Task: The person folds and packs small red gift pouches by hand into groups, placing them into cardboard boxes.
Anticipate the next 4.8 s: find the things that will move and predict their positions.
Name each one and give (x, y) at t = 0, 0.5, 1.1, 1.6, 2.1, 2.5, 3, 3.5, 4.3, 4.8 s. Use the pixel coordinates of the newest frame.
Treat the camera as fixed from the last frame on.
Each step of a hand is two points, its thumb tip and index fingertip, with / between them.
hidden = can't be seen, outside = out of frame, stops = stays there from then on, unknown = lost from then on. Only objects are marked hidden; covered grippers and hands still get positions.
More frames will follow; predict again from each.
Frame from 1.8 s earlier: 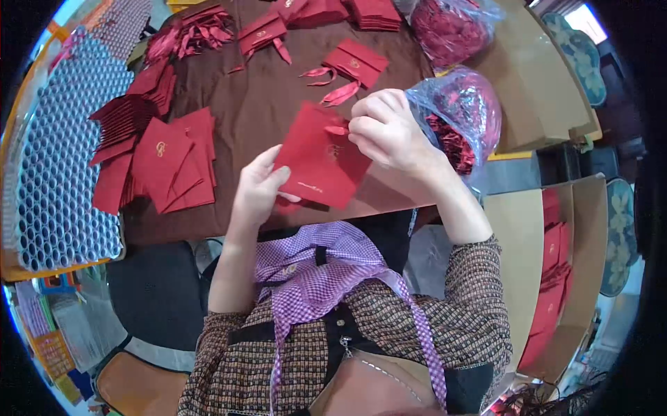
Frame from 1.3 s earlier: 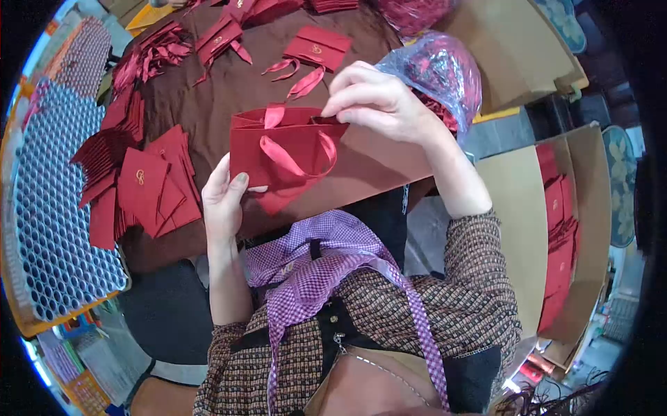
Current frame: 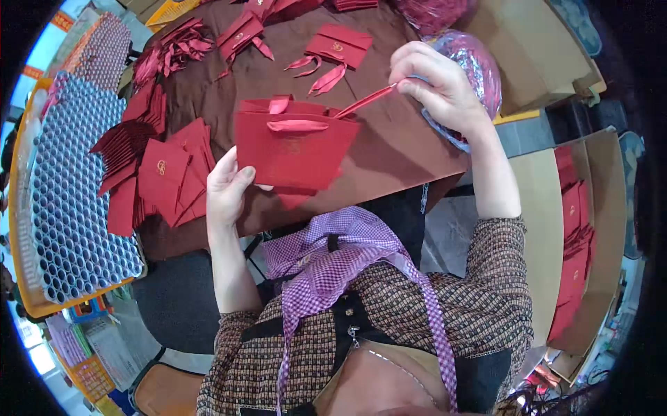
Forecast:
red gift bag with ribbon handles: (294, 148) (310, 138) (308, 146) (307, 145) (305, 159) (293, 155) (304, 163) (296, 162) stops
left hand: (250, 167)/(248, 139) (275, 148)/(254, 127) (343, 182)/(338, 145) (321, 180)/(317, 150) (313, 184)/(303, 136) (298, 191)/(279, 138) (286, 119)/(286, 122) (270, 138)/(255, 141) (276, 155)/(266, 143) (260, 151)/(250, 148)
right hand: (401, 87)/(401, 83) (356, 102)/(351, 99) (363, 178)/(358, 180) (383, 182)/(373, 184) (364, 136)/(359, 132) (321, 125)/(314, 115) (314, 121)/(312, 121) (325, 152)/(320, 154) (304, 152)/(294, 142) (375, 145)/(379, 118)

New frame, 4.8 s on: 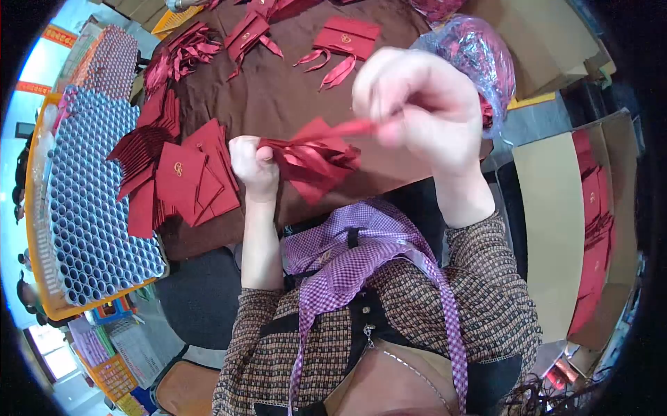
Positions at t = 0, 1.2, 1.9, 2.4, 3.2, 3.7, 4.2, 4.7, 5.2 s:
red gift bag with ribbon handles: (307, 159) (300, 166) (294, 156) (356, 139) (367, 168) (366, 170) (367, 163) (364, 169) (374, 173)
left hand: (272, 147)/(263, 145) (265, 148)/(261, 146) (245, 145)/(252, 149) (314, 127)/(315, 113) (350, 154)/(351, 113) (355, 143)/(352, 130) (350, 131)/(349, 130) (347, 145)/(341, 136) (355, 152)/(348, 134)
right hand: (378, 133)/(380, 106) (338, 174)/(333, 170) (348, 137)/(348, 130) (376, 100)/(374, 95) (361, 112)/(359, 112) (358, 116)/(355, 115) (360, 119)/(353, 113) (378, 136)/(377, 131) (365, 154)/(365, 149)

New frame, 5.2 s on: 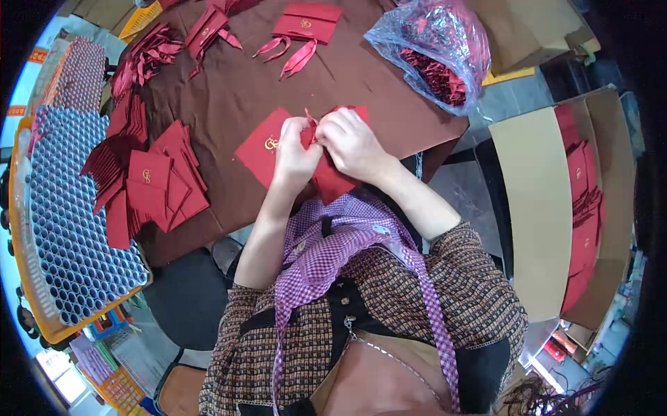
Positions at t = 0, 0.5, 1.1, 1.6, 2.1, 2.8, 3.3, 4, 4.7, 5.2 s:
red gift bag with ribbon handles: (338, 161) (341, 152) (346, 154) (372, 156) (381, 89) (320, 127) (283, 116) (197, 104) (200, 105) (223, 96)
red gift bag with gold logo: (267, 148) (267, 148) (267, 148) (267, 148) (274, 151) (256, 164) stops
stack of red gift bags with ribbons: hidden hidden hidden hidden (305, 21) (305, 21) (305, 21) (194, 113) (204, 108) (227, 99)
left hand: (317, 140)/(308, 122) (317, 136)/(314, 116) (320, 140)/(318, 120) (289, 151)/(282, 131) (287, 166)/(253, 131) (302, 132)/(293, 108) (234, 126)/(233, 116) (181, 136)/(185, 137) (192, 126)/(183, 134) (193, 117)/(199, 121)
right hand: (325, 142)/(325, 137) (319, 111)/(319, 106) (338, 60)/(337, 60) (397, 143)/(387, 131) (415, 87)/(409, 76) (305, 85)/(296, 80) (308, 95)/(299, 91) (217, 113)/(222, 127) (209, 82)/(217, 78) (230, 77)/(235, 79)

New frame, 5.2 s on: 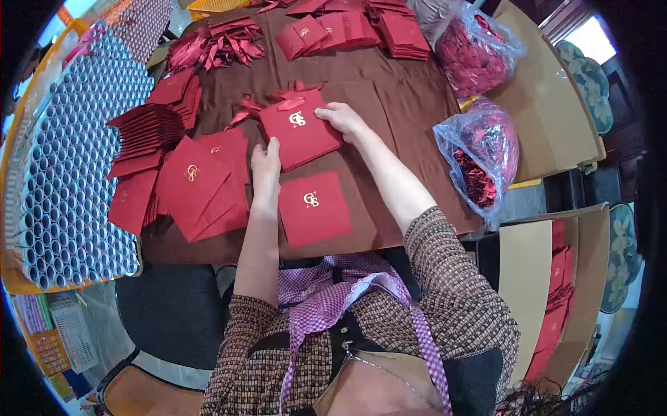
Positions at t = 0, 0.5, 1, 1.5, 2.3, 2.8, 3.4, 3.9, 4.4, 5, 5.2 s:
red gift bag with ribbon handles: (301, 129) (346, 137) (423, 67) (432, 103) (441, 111) stops
red gift bag with gold logo: (314, 208) (314, 208) (314, 208) (314, 208) (319, 205) (357, 207) (368, 199) stops
stack of red gift bags with ribbons: (299, 132) (341, 139) (414, 68) (430, 105) (436, 110) stops
left hand: (270, 135)/(265, 140) (314, 133)/(296, 127) (345, 146)/(343, 141) (336, 162)/(336, 156) (291, 231)/(285, 217) (323, 209)/(322, 200) (340, 199)/(332, 181) (333, 199)/(328, 186) stops
right hand: (314, 113)/(314, 117) (370, 118)/(361, 119) (441, 68)/(435, 61) (446, 103)/(450, 106) (351, 203)/(352, 189) (393, 212)/(394, 194) (445, 185)/(446, 177) (484, 145)/(478, 133) (466, 135)/(468, 129) (455, 155)/(454, 153) (450, 164)/(451, 163)

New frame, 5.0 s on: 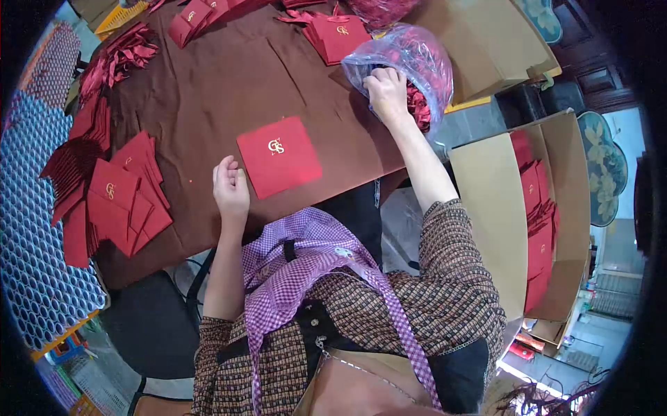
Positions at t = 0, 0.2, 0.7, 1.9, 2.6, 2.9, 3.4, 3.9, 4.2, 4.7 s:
red gift bag with gold logo: (279, 157) (279, 157) (279, 157) (279, 167) (280, 170) (284, 169) (291, 172) stops
red satin ribbon: hidden hidden (258, 216) (289, 138) (287, 142) (288, 144) (292, 145) (298, 145) (297, 146) (304, 144)
left hand: (237, 170)/(231, 158) (238, 170)/(231, 157) (228, 158)/(225, 149) (274, 140)/(269, 130) (276, 143)/(271, 133) (281, 144)/(279, 135) (282, 145)/(279, 133) (285, 147)/(287, 140) (284, 148)/(286, 142) (280, 151)/(287, 138)
right hand: (370, 85)/(369, 83) (364, 95)/(365, 93) (270, 228)/(268, 233) (296, 137)/(298, 131) (293, 141)/(296, 137) (294, 145)/(296, 138) (299, 143)/(303, 135) (303, 146)/(307, 139) (302, 146)/(307, 140) (312, 142)/(314, 136)

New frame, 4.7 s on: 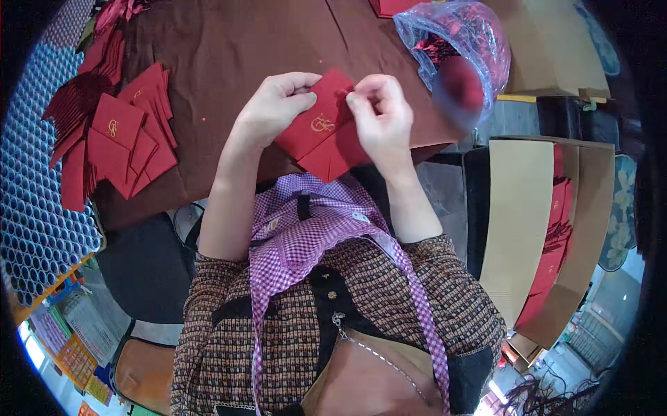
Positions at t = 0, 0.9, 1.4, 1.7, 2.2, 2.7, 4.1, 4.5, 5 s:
red gift bag with gold logo: (325, 128) (308, 132) (306, 133) (305, 133) (301, 132) (308, 132) (315, 136) (317, 139) (310, 135)
red satin ribbon: (345, 95) (328, 100) (320, 99) (318, 100) (313, 97) (321, 99) (330, 97) (329, 97) (332, 109)
left hand: (314, 98)/(325, 85) (309, 95)/(312, 91) (309, 98)/(311, 92) (310, 98)/(311, 92) (308, 100)/(313, 93) (309, 98)/(312, 91) (321, 94)/(327, 94) (326, 95)/(333, 91) (313, 77)/(316, 72)
right hand: (355, 95)/(359, 89) (334, 102)/(339, 93) (325, 101)/(331, 94) (324, 99)/(330, 93) (319, 98)/(323, 90) (331, 104)/(335, 96) (335, 101)/(341, 100) (333, 104)/(341, 101) (344, 98)/(347, 96)

